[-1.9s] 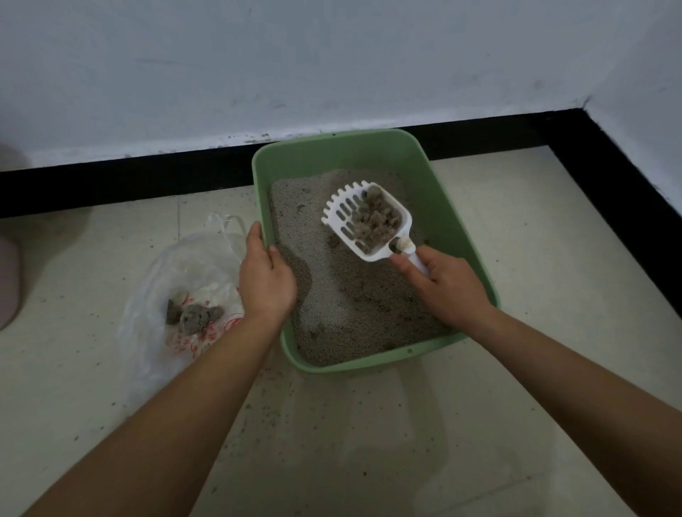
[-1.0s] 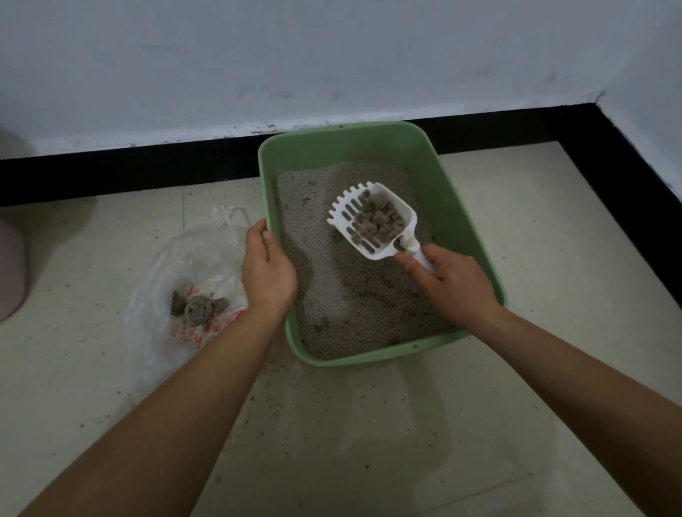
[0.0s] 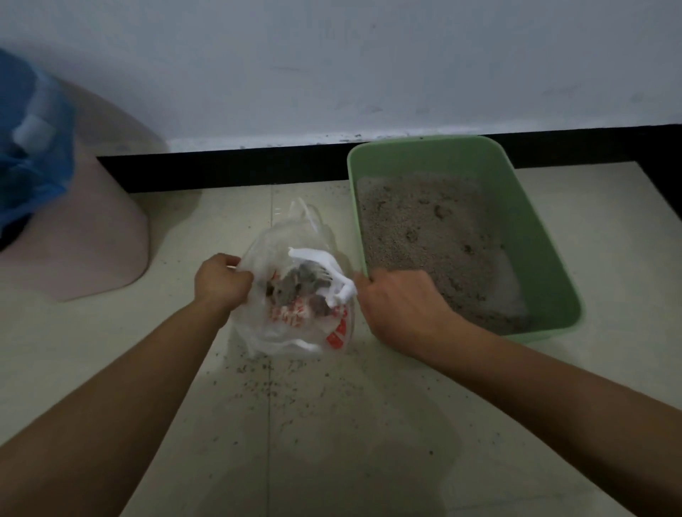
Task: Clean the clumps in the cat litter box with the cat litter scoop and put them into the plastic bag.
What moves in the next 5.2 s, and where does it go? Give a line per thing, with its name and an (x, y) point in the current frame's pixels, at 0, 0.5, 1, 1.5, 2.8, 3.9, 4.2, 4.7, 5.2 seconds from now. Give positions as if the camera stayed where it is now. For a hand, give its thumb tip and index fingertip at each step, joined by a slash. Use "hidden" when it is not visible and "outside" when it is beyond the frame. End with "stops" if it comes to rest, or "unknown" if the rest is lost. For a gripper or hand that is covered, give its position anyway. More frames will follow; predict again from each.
white slotted litter scoop: (325, 277) (359, 219) (502, 286) (459, 277) (441, 216) (451, 217) (446, 215) (356, 229) (341, 245)
translucent plastic bag with red print: (293, 290) (299, 295) (335, 274) (335, 274) (335, 274) (335, 274) (335, 274) (300, 292) (301, 293)
left hand: (247, 280)/(241, 265) (272, 255)/(252, 241) (378, 234)/(346, 218) (358, 228)/(351, 226) (356, 228)/(357, 235) (357, 227)/(359, 237) (330, 206)/(326, 202) (269, 242)/(259, 226) (262, 239)/(258, 223)
right hand: (365, 289)/(357, 276) (396, 248)/(391, 244) (528, 293)/(562, 302) (473, 283)/(512, 302) (467, 250)/(484, 271) (471, 249)/(492, 275) (464, 252)/(481, 277) (389, 265)/(386, 261) (380, 278)/(368, 256)

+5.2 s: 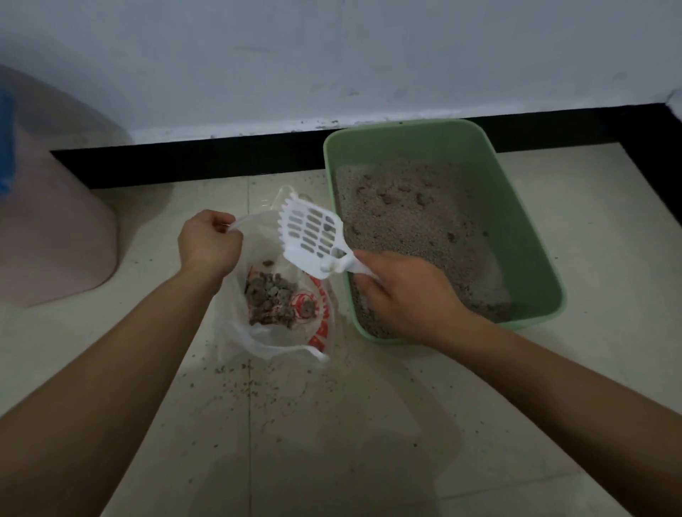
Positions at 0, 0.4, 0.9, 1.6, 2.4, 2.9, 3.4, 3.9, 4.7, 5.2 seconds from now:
white slotted litter scoop: (315, 239) (456, 205) (474, 224) (456, 187) (407, 182) (435, 195) (439, 197) (435, 194) (423, 200) (421, 192)
translucent plastic bag with red print: (277, 290) (287, 267) stops
left hand: (235, 234)/(231, 218) (314, 206)/(296, 183) (338, 230)/(328, 194) (340, 218)/(326, 189) (337, 215)/(323, 188) (338, 215)/(325, 189) (337, 215)/(325, 189) (338, 215)/(324, 188) (337, 212)/(324, 187) (343, 200)/(333, 192)
right hand: (357, 272)/(344, 249) (475, 227)/(483, 224) (492, 229)/(507, 237) (466, 190)/(485, 189) (432, 202)/(448, 228) (466, 220)/(471, 241) (468, 223)/(475, 246) (459, 226)/(462, 243) (451, 230)/(457, 248) (449, 227)/(456, 244)

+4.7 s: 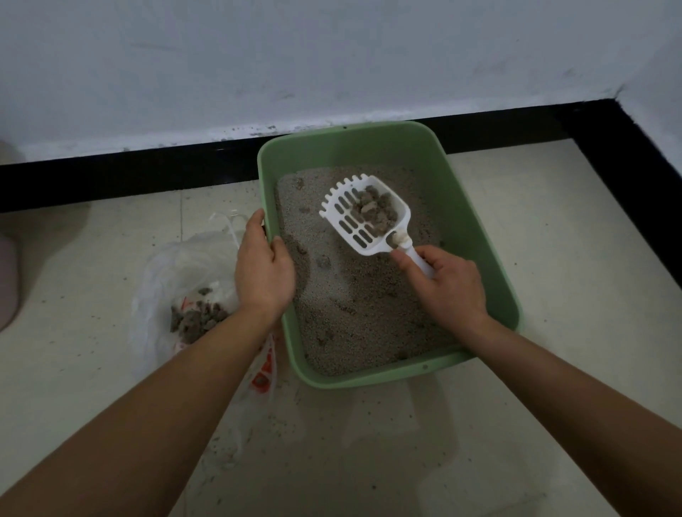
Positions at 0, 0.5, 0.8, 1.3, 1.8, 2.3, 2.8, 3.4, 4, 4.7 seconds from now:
white slotted litter scoop: (369, 217) (363, 210) (348, 220) (221, 325) (343, 214) (379, 300) (334, 266) (343, 223) (364, 210) (367, 215)
translucent plastic bag with red print: (196, 314) (196, 314) (196, 314) (203, 329) (197, 329) stops
left hand: (274, 235)/(257, 206) (277, 222)/(268, 212) (202, 233)/(188, 206) (145, 266)/(138, 251) (173, 241)/(161, 212) (279, 244)/(272, 241) (270, 247)/(267, 238) stops
right hand: (399, 252)/(409, 268) (395, 250)/(405, 266) (383, 256)/(396, 277) (274, 351)/(255, 309) (381, 243)/(381, 232) (416, 307)/(439, 327) (349, 274)/(368, 300) (376, 258)/(390, 279) (398, 250)/(414, 274) (405, 255)/(413, 274)

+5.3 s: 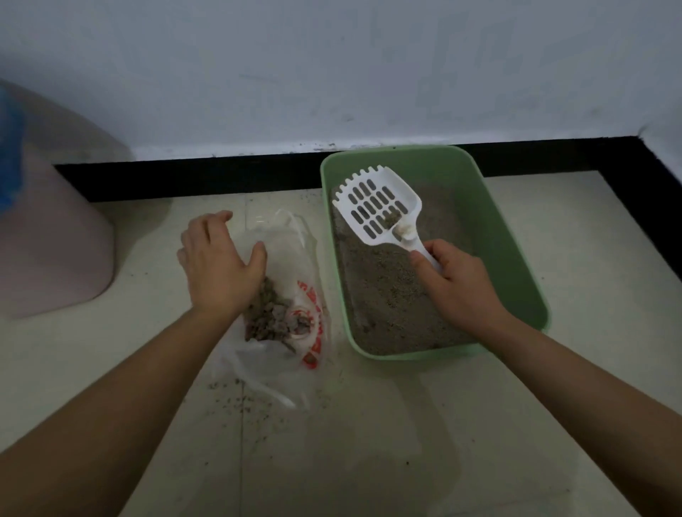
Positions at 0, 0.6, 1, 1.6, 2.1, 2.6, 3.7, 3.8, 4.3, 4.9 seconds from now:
white slotted litter scoop: (380, 208) (319, 247) (432, 267) (406, 286) (449, 293) (401, 263) (382, 212) (377, 208) (372, 209) (389, 201)
translucent plastic bag with red print: (273, 311) (269, 308) (264, 300) stops
left hand: (257, 243)/(228, 218) (228, 248)/(220, 236) (334, 251)/(315, 234) (331, 254)/(337, 269) (326, 242)/(333, 256) (325, 233)/(330, 246) stops
right hand: (414, 252)/(415, 266) (367, 280)/(358, 262) (471, 274)/(474, 276) (441, 291)/(444, 305) (479, 294)/(492, 309) (424, 269)/(437, 293) (401, 231)/(406, 246) (391, 226)/(396, 243) (390, 224)/(393, 245) (418, 233)/(416, 250)

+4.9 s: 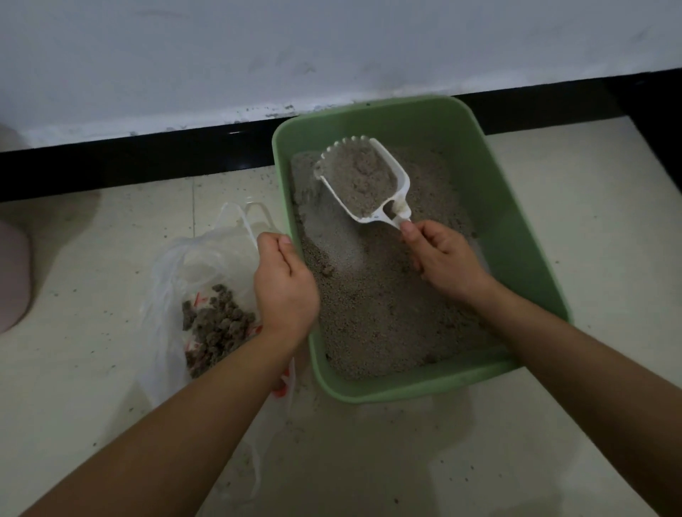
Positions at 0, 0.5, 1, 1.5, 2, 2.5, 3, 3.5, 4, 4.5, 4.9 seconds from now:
white slotted litter scoop: (365, 183) (394, 194) (400, 206) (405, 204) (430, 182) (402, 204) (240, 281) (303, 219) (380, 319) (344, 238) (338, 214)
left hand: (282, 237)/(289, 250) (281, 236)/(290, 251) (280, 236)/(288, 251) (280, 236)/(288, 250) (280, 236)/(288, 250) (284, 233)/(287, 250) (182, 285)/(130, 239) (163, 263)/(139, 232) (285, 238)/(296, 258) (283, 246)/(296, 259) (283, 244)/(296, 257)
right hand: (404, 224)/(404, 244) (436, 242)/(436, 266) (442, 248)/(444, 273) (443, 249)/(448, 275) (459, 237)/(459, 262) (444, 252)/(449, 279) (303, 344)/(308, 325) (366, 286)/(362, 272) (417, 341)/(424, 372) (358, 253)/(350, 279) (354, 227)/(347, 251)

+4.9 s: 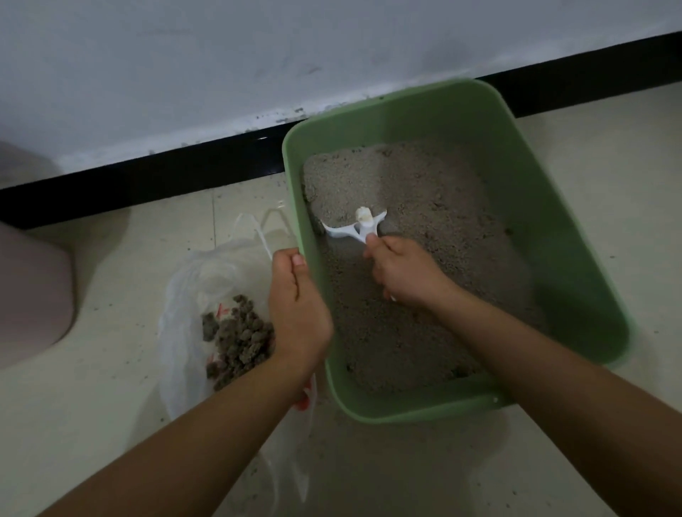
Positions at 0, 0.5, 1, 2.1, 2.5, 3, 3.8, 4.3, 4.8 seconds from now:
white slotted litter scoop: (354, 219) (350, 196) (341, 183) (398, 183) (406, 192) (426, 189) (381, 216) (240, 293) (506, 304)
translucent plastic bag with red print: (230, 334) (230, 334) (230, 334) (230, 334) (230, 334) (230, 334) (230, 334) (233, 357) (226, 342)
left hand: (295, 255)/(310, 267) (298, 256)/(312, 270) (298, 258)/(311, 270) (297, 255)/(309, 265) (295, 255)/(308, 266) (296, 254)/(307, 265) (204, 238)/(183, 210) (186, 298)/(164, 265) (352, 310)/(304, 268)
right hand: (371, 232)/(365, 258) (375, 227)/(371, 252) (357, 217)/(360, 242) (428, 245)/(427, 271) (444, 245)/(444, 274) (454, 247)/(458, 276) (419, 294)/(433, 325) (309, 360)/(318, 341) (521, 309)/(571, 302)

